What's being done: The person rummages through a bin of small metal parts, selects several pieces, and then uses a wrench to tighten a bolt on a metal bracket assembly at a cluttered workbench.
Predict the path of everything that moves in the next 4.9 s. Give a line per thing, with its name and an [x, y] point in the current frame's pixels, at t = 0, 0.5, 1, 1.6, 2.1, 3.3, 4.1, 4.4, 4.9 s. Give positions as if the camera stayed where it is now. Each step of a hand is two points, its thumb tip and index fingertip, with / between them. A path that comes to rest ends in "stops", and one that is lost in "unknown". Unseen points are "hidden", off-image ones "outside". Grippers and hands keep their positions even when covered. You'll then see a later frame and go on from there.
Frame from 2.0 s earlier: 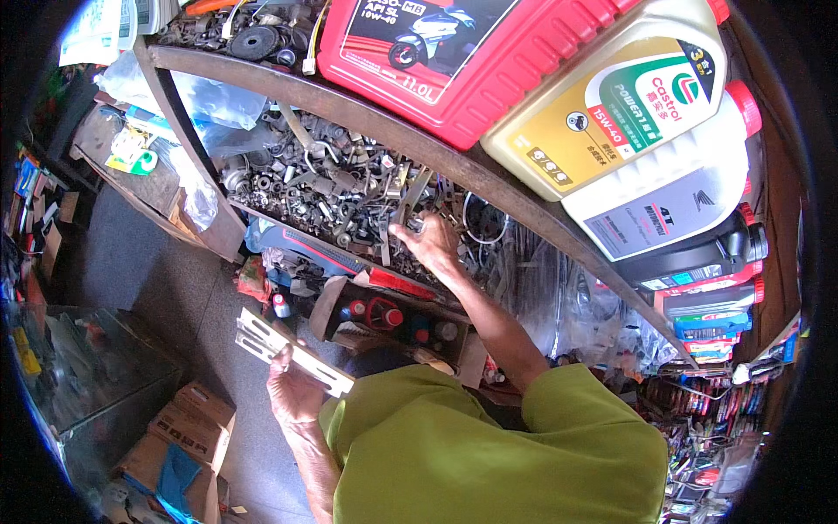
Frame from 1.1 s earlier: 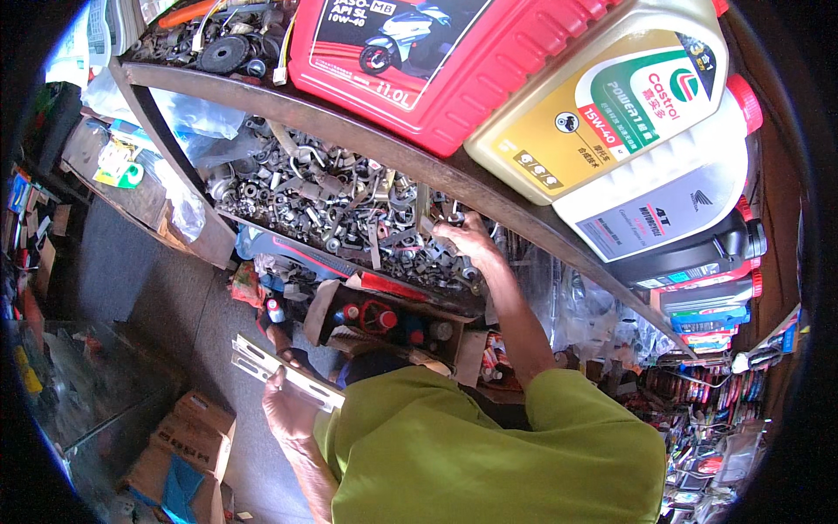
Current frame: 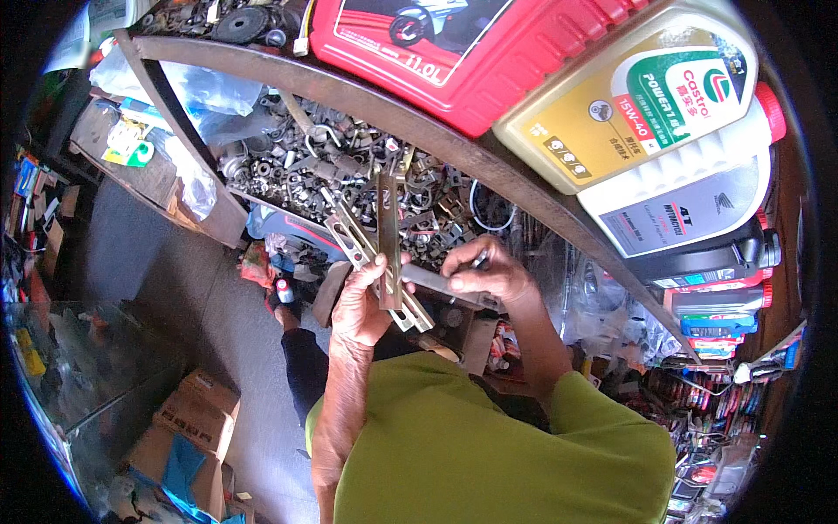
bunch of long slotted metal brackets: [376, 262] [354, 282] [340, 296] [358, 304] [345, 304] [340, 301] [337, 312] [318, 317] [321, 320]
long brass-coloured slotted strip: [389, 241] [354, 251] [340, 265] [380, 282] hidden hidden hidden hidden hidden
flat silver metal strip: [440, 284] [435, 269] hidden hidden hidden [392, 278] [375, 274] [387, 276] [372, 280]
silver open-end wrench: [477, 261] [470, 249] [434, 258] [399, 266] [370, 315] [445, 271] [435, 236] [453, 248] [444, 254]
left hand: [377, 259]/[392, 250] [339, 275]/[368, 264] [356, 308]/[360, 268] [375, 306]/[366, 287] [340, 296]/[351, 285] [337, 302]/[345, 264] [346, 322]/[341, 276] [321, 324]/[318, 274] [320, 321]/[321, 282]
right hand: [453, 287]/[446, 283] [440, 268]/[434, 259] [453, 179]/[458, 176] [373, 277]/[380, 269] [358, 324]/[366, 315] [421, 299]/[420, 289] [410, 254]/[406, 246] [424, 275]/[426, 265] [416, 281]/[417, 282]

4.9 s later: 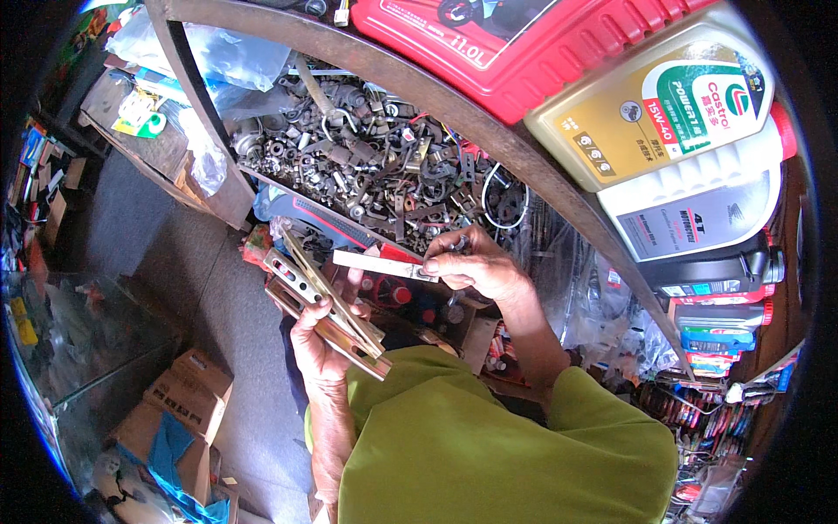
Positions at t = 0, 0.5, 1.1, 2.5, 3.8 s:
bunch of long slotted metal brackets: [327, 304] [321, 309] [290, 333] [278, 345] [343, 288]
silver open-end wrench: [458, 245] [447, 250] hidden hidden [473, 227]
left hand: [327, 304]/[330, 265] [321, 307]/[318, 269] [285, 327]/[285, 298] [267, 335]/[268, 313] [350, 286]/[360, 263]
right hand: [429, 269]/[429, 271] [419, 270]/[415, 268] [426, 159]/[444, 148] [523, 204]/[536, 199] [445, 267]/[422, 236]

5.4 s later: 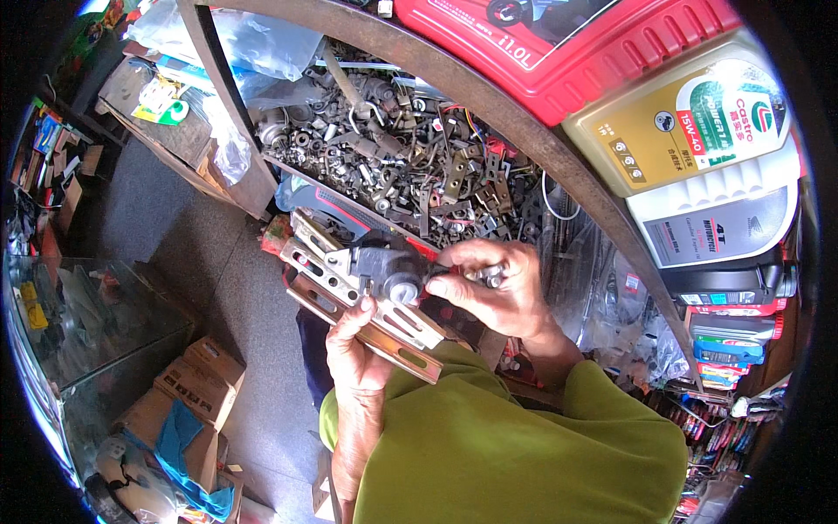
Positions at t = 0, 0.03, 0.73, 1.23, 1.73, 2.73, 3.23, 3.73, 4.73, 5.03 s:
bunch of long slotted metal brackets: [364, 299] [363, 299] [357, 318] [281, 353] [282, 371] [285, 374] [282, 384] [281, 391] [290, 384] [288, 382]
silver open-end wrench: [487, 274] [485, 270] [459, 264] [510, 267] [491, 217] hidden hidden hidden hidden hidden
black and silver ignition lock: [390, 271] [392, 270] [414, 264] [539, 214] [478, 147] stops
clear plastic bag of long parts: [574, 269] [574, 269] [574, 269] [574, 269] [574, 269] [558, 288] [567, 281] [557, 285] hidden hidden
left hand: [363, 304]/[366, 277] [360, 304]/[368, 277] [345, 301]/[358, 290] [267, 336]/[270, 322] [267, 355]/[269, 343] [272, 362]/[271, 349] [267, 371]/[267, 359] [267, 379]/[265, 366] [278, 370]/[277, 356] [277, 367]/[276, 354]
right hand: [434, 286]/[438, 270] [434, 284]/[438, 268] [431, 281]/[428, 278] [524, 220]/[530, 234] [494, 169]/[498, 179] [551, 221]/[557, 200] [593, 229]/[600, 219] [547, 209]/[557, 200] unknown

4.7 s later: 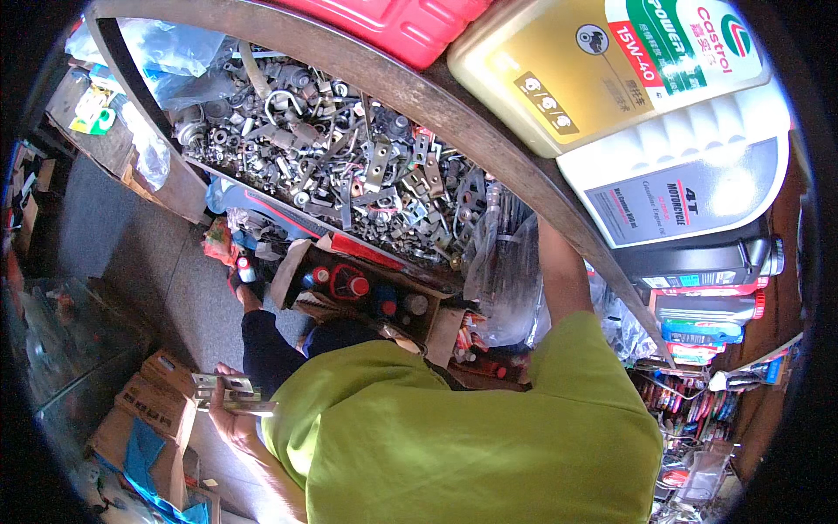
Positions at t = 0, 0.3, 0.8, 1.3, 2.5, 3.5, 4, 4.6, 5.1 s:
bunch of long slotted metal brackets: [230, 394] [228, 393] [228, 379] [232, 379] [234, 382] [235, 380] [231, 377] [234, 380] [242, 317]
left hand: [217, 381]/[215, 366] [215, 377]/[214, 364] [216, 366]/[215, 352] [219, 366]/[218, 352] [221, 369]/[221, 355] [221, 368]/[220, 355] [219, 365]/[219, 352] [221, 366]/[221, 353] [256, 339]/[259, 322]

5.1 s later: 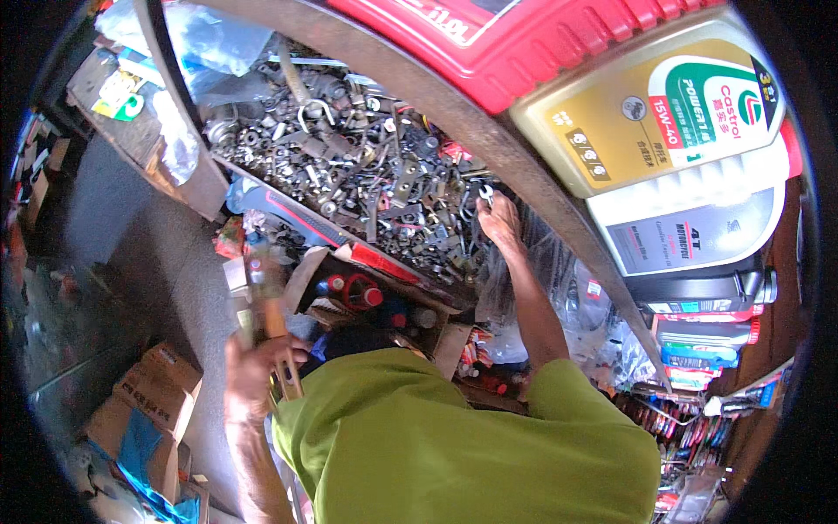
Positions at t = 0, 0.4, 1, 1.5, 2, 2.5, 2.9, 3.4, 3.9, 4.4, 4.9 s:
bunch of long slotted metal brackets: [264, 321] [414, 302] [237, 376] [186, 376] [143, 381] [164, 373] [207, 376] [205, 417] [220, 398] [213, 400] [208, 412]
silver open-end wrench: [490, 199] [506, 221] [566, 321] outside hidden outside [412, 248] hidden hidden hidden hidden
left hand: [278, 343]/[281, 327] [396, 341]/[398, 316] [230, 363]/[236, 353] [179, 360]/[185, 351] [136, 372]/[141, 361] [155, 361]/[159, 351] [196, 361]/[199, 351] [190, 404]/[193, 394] [213, 396]/[210, 373] [209, 400]/[204, 380] [201, 410]/[196, 392]
right hand: [477, 202]/[489, 192] [475, 206]/[498, 190] [546, 318]/[510, 336] unknown

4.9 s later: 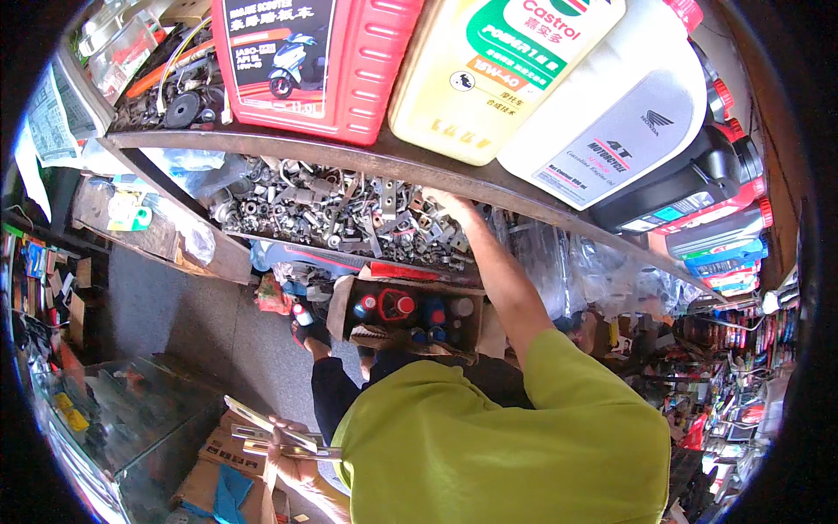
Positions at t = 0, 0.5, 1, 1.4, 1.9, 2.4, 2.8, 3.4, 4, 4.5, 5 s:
bunch of long slotted metal brackets: [280, 434] [279, 430] [282, 371] [298, 351] [292, 387] [271, 430] [275, 426] stops
silver open-end wrench: hidden hidden [401, 268] [359, 294] [395, 293] [464, 292] [458, 288] [409, 252] hidden hidden hidden
small silver slotted plate: hidden hidden [351, 276] [301, 331] [286, 374] [260, 420] [274, 421] stops
short brass-coloured bracket: hidden hidden [386, 237] [334, 285] [378, 291] [455, 272] [443, 273] hidden hidden hidden hidden
left hand: [274, 433]/[267, 420] [274, 431]/[268, 417] [293, 376]/[290, 357] [312, 354]/[307, 333] [279, 388]/[289, 375] [258, 432]/[264, 424] [267, 435]/[269, 422] [268, 441]/[269, 429] [265, 437]/[266, 425] [268, 437]/[269, 428] [268, 436]/[273, 427]
right hand: [422, 191]/[427, 189] [461, 176]/[459, 179] [365, 256]/[367, 258] [311, 316]/[308, 310] [361, 304]/[366, 310] [448, 245]/[446, 253] [425, 255]/[427, 259] [396, 262]/[398, 262] [449, 208]/[457, 199] [432, 199]/[448, 185] [429, 205]/[442, 188]

